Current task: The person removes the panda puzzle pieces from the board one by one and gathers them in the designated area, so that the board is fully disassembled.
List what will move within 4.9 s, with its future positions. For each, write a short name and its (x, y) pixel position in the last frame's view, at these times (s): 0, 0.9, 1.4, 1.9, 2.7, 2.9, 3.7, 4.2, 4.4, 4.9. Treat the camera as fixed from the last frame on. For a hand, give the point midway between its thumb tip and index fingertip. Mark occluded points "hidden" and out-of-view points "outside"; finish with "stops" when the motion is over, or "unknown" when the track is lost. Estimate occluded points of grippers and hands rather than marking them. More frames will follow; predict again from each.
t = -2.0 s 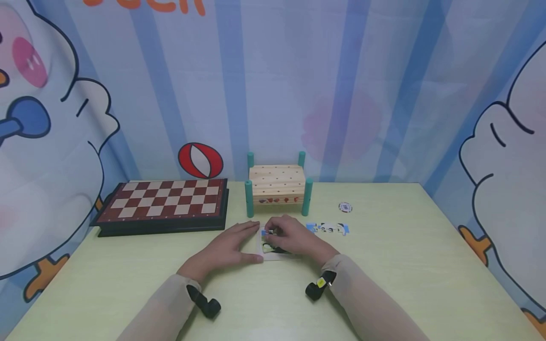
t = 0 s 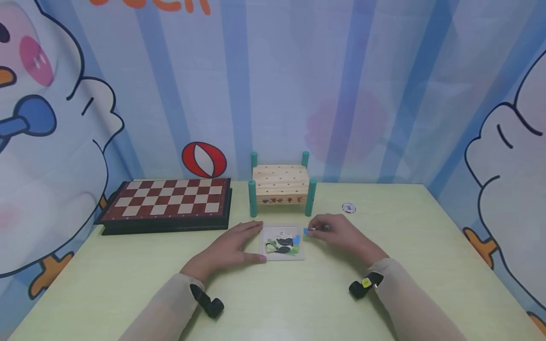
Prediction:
right hand: (305, 228) (312, 234) (312, 233) (312, 233) (310, 229) (310, 229) (310, 228) (300, 231) (287, 231) (281, 231)

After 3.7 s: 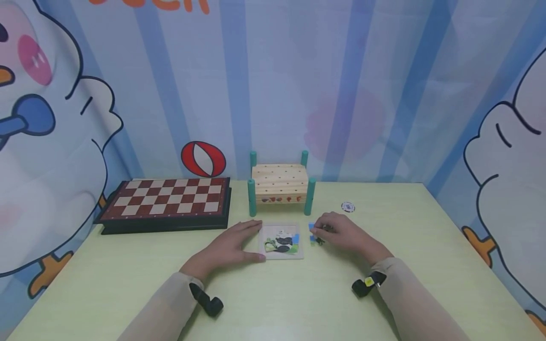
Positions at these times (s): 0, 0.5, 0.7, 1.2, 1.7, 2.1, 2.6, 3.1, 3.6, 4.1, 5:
right hand: (309, 227) (300, 230) (287, 230) (280, 231) (279, 230) (279, 228) stops

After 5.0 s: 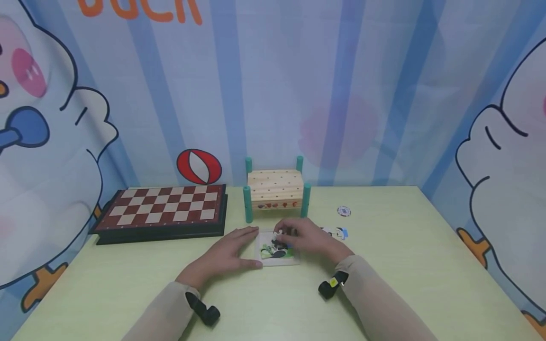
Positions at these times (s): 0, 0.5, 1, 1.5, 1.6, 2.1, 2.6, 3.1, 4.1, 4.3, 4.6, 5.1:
black and white panda puzzle piece: (279, 240) (285, 237) (308, 237) (336, 240) (340, 241) (337, 242) (331, 247) stops
right hand: (275, 231) (280, 228) (301, 228) (328, 231) (331, 232) (327, 234) (323, 235) (323, 235) (323, 234) (323, 230) (323, 227) (326, 226)

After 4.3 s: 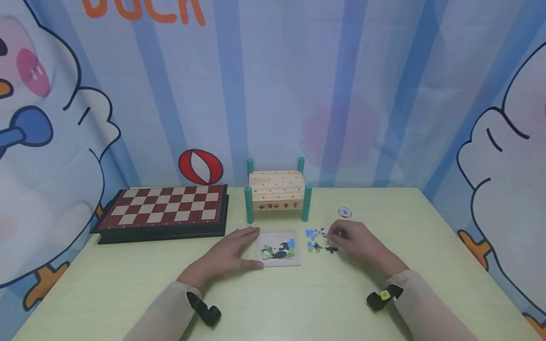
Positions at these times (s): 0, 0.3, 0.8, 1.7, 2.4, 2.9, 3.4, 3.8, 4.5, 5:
right hand: (324, 231) (324, 228) (327, 227) (312, 229) (293, 229) (285, 238) stops

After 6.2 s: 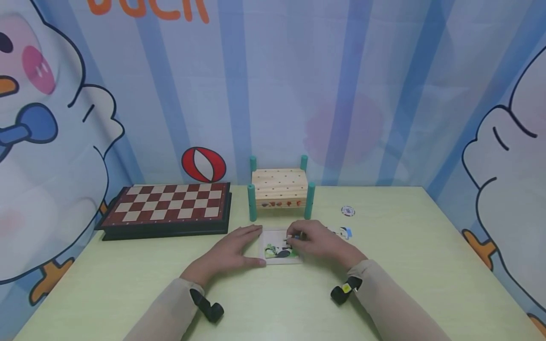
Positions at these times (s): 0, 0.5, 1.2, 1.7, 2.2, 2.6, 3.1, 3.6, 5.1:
blue and black panda puzzle piece: (293, 239) (294, 238) (294, 237) (302, 236) (312, 236) (331, 233) (352, 242) (351, 246) (351, 247)
right hand: (286, 235) (286, 235) (287, 230) (295, 229) (304, 228) (322, 226) (342, 235) stops

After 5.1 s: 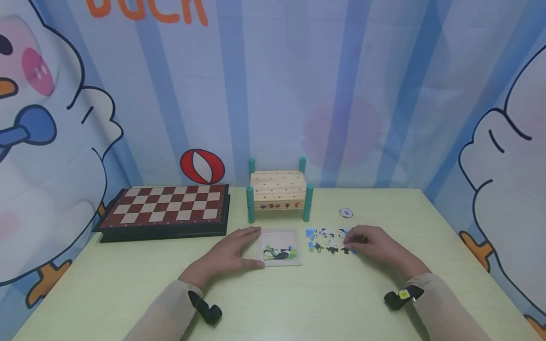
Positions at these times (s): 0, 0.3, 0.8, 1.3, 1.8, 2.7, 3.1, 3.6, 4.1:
right hand: (339, 239) (339, 239) (338, 238) (339, 238) (339, 237) (339, 237) (328, 233) (272, 243) (267, 245)

